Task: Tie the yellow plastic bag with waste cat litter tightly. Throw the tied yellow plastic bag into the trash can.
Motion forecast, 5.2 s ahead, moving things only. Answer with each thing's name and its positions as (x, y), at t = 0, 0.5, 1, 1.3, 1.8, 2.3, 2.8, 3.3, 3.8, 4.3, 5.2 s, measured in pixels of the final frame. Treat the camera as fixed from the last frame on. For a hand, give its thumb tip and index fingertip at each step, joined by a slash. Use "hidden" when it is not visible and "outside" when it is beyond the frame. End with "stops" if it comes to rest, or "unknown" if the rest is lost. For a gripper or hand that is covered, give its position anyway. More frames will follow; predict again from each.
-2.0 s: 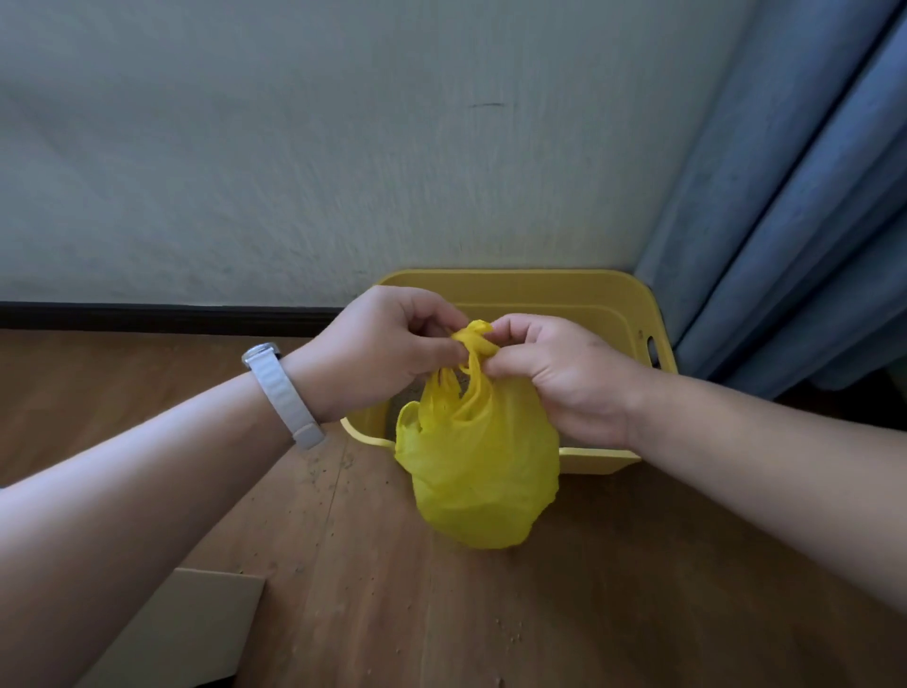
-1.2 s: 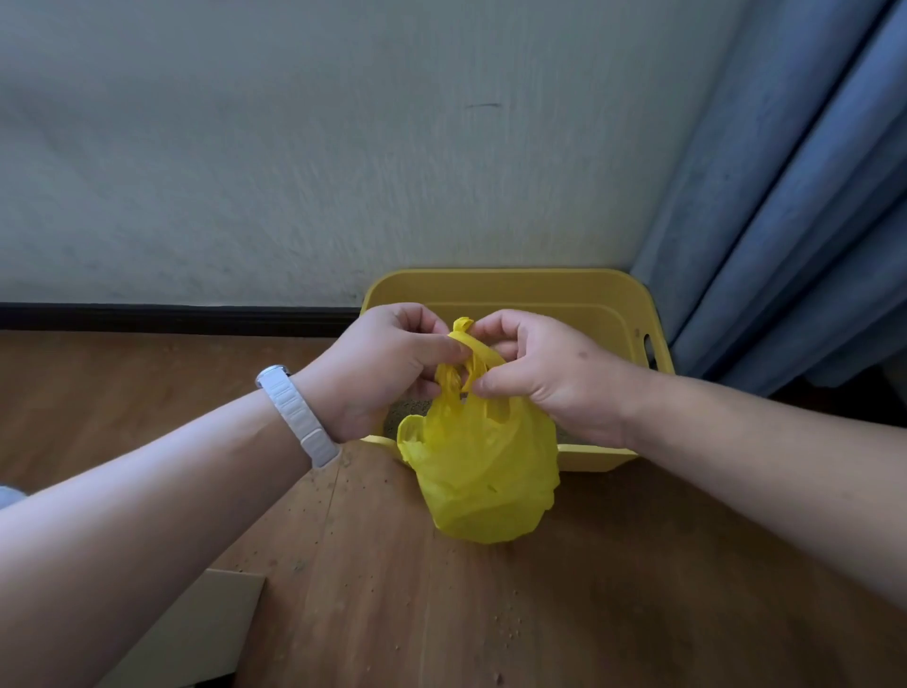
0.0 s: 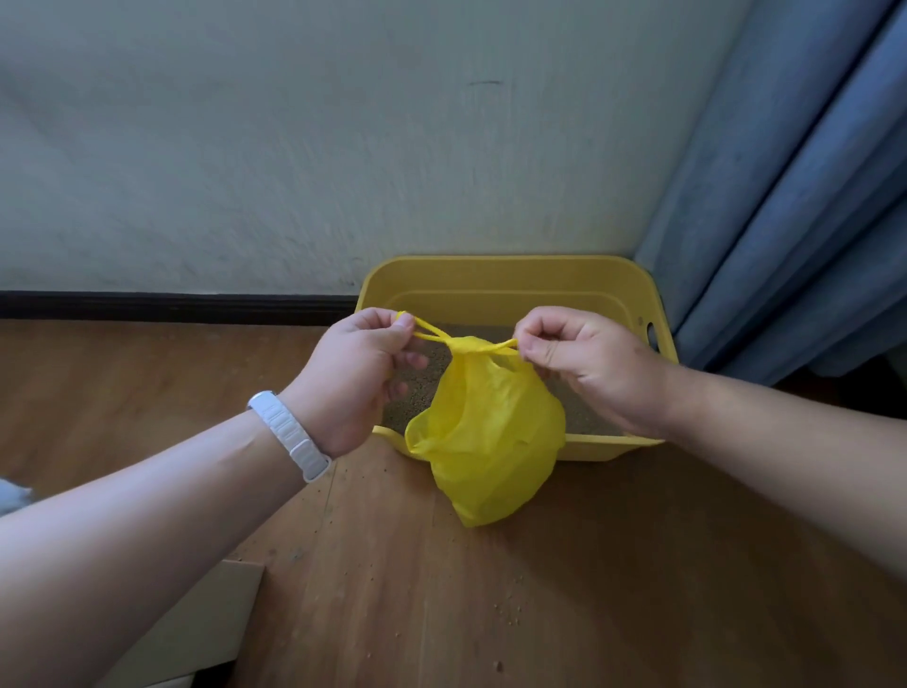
yellow plastic bag: (488, 426) (475, 351) (469, 361) (474, 363) (508, 337) (532, 335) (610, 81) hidden hidden hidden hidden
left hand: (411, 318)/(414, 326) (357, 324)/(352, 330) (335, 294)/(332, 300) (423, 265)/(419, 273) (503, 239)/(505, 247) (534, 190)/(534, 203) outside unknown
right hand: (519, 344)/(524, 364) (606, 315)/(626, 325) (620, 258)/(633, 267) (537, 263)/(548, 271) (496, 230)/(497, 239) (553, 330)/(542, 260) (573, 196)/(596, 148) unknown

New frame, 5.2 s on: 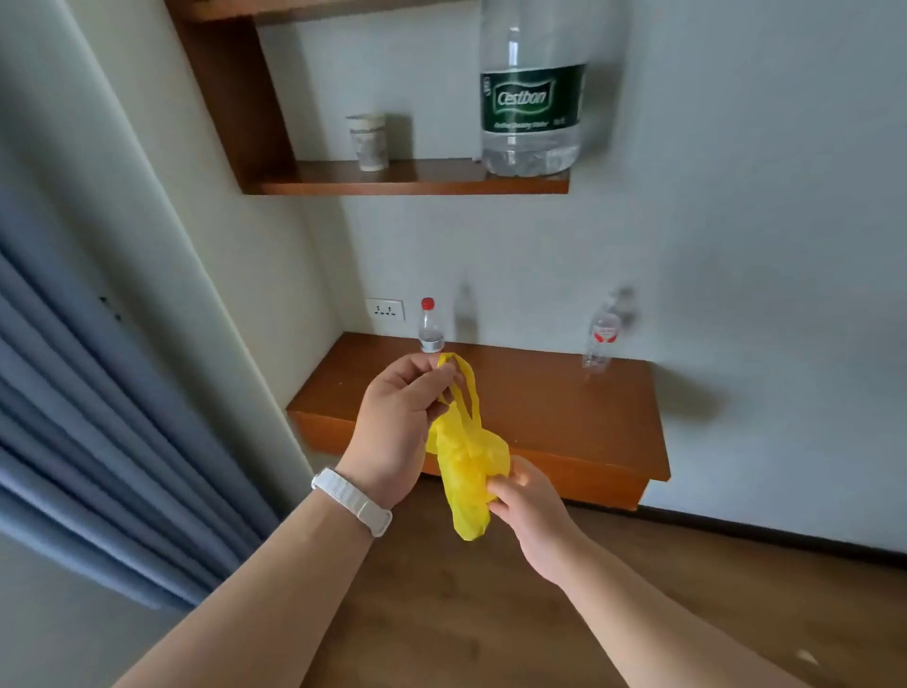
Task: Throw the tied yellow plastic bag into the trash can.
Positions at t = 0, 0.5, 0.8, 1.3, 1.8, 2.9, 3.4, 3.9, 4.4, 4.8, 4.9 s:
yellow plastic bag: (469, 461) (791, 469) outside outside outside outside outside outside outside outside outside
left hand: (448, 370)/(460, 371) outside outside outside outside outside outside outside outside outside outside
right hand: (482, 478)/(473, 463) (897, 497)/(860, 483) outside outside outside outside outside outside outside outside outside

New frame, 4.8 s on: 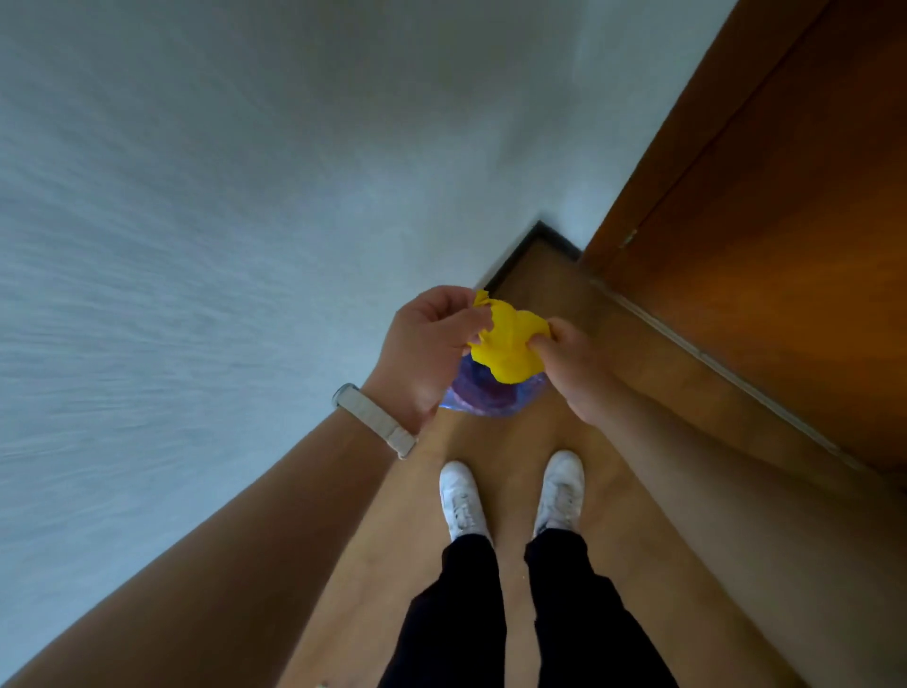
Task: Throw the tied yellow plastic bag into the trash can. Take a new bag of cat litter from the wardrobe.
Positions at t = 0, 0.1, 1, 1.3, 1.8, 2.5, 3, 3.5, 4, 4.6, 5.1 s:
yellow plastic bag: (509, 342) (509, 351) (496, 366) (496, 366) (496, 366) (496, 366) hidden hidden hidden hidden hidden
left hand: (495, 318)/(489, 310) (496, 349)/(493, 342) (482, 391)/(473, 371) (475, 394)/(465, 359) (428, 389)/(434, 284) unknown
right hand: (532, 342)/(528, 344) (523, 348)/(520, 347) (535, 402)/(541, 384) (543, 390)/(550, 366) (541, 408)/(568, 340) unknown

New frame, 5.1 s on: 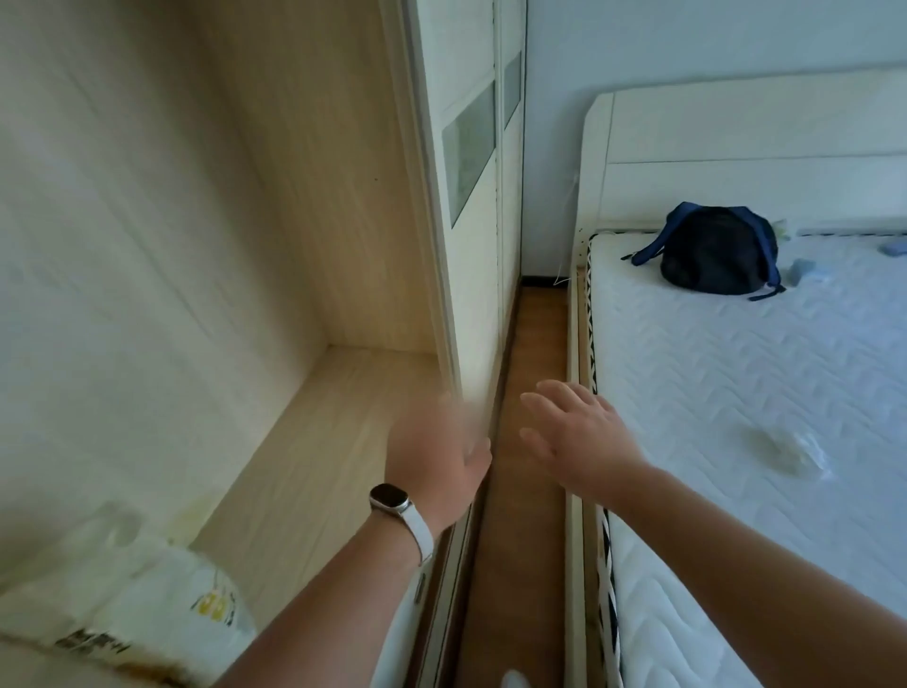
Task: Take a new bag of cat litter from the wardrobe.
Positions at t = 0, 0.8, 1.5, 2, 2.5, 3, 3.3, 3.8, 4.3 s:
cream printed cat litter bag: (142, 603) (142, 603) (142, 603) (142, 603) (151, 582) (173, 562) (241, 526) (329, 470) (336, 446)
left hand: (482, 438)/(467, 408) (359, 388)/(342, 373) (225, 417)/(193, 436) (137, 522)/(84, 537) (127, 570)/(121, 574) (147, 524)/(145, 540) (180, 499)/(195, 508) (251, 489)/(200, 519) (261, 452)/(272, 451)
right hand: (523, 429)/(522, 396) (396, 333)/(393, 308) (295, 355)/(280, 349) (191, 449)/(163, 445) (112, 516)/(138, 520) (179, 499)/(190, 511) (239, 450)/(253, 451) (310, 376)/(322, 381) (315, 367)/(327, 369)

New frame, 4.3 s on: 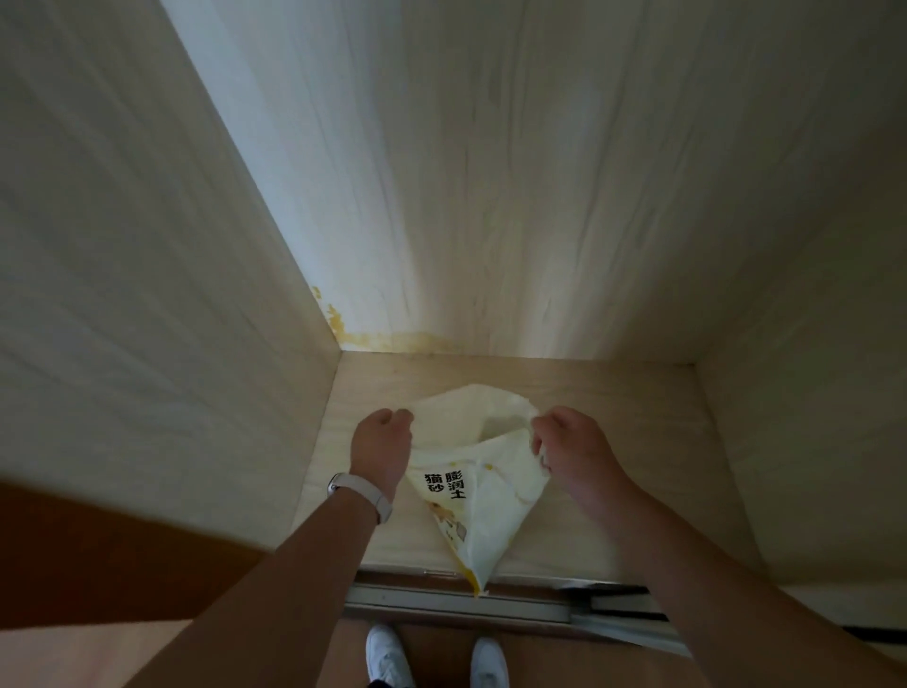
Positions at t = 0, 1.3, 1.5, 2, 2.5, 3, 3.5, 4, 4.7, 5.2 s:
cream printed cat litter bag: (475, 482) outside outside outside outside outside hidden hidden hidden hidden
left hand: (406, 416)/(405, 429) outside outside outside outside outside unknown
right hand: (538, 426)/(536, 449) outside outside outside outside outside unknown

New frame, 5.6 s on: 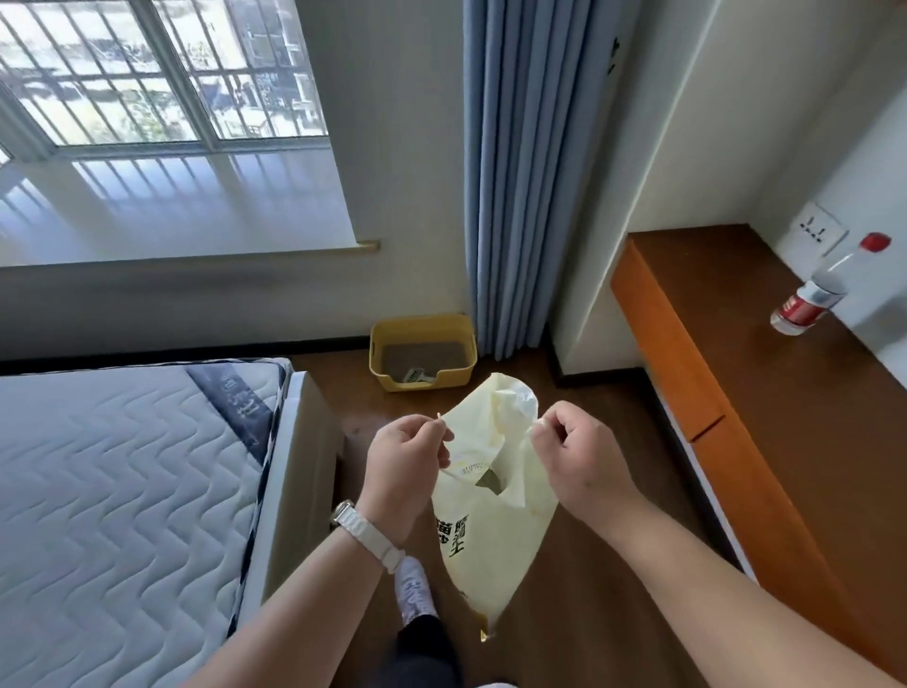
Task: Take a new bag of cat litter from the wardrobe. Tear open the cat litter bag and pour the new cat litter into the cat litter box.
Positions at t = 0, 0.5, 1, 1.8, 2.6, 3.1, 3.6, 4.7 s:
cream printed cat litter bag: (490, 499) (402, 324) (415, 290) (415, 294) (409, 366) stops
left hand: (436, 424)/(453, 441) (370, 290)/(382, 298) (387, 268)/(398, 274) (395, 300)/(399, 309) (401, 349)/(405, 355) (411, 344)/(412, 347) (416, 346)/(413, 350) (407, 354)/(414, 350)
right hand: (539, 424)/(551, 448) (448, 300)/(456, 319) (443, 262)/(450, 275) (434, 284)/(440, 291) (407, 349)/(410, 354) (417, 347)/(419, 349) (417, 352)/(421, 350) (416, 365)/(425, 366)

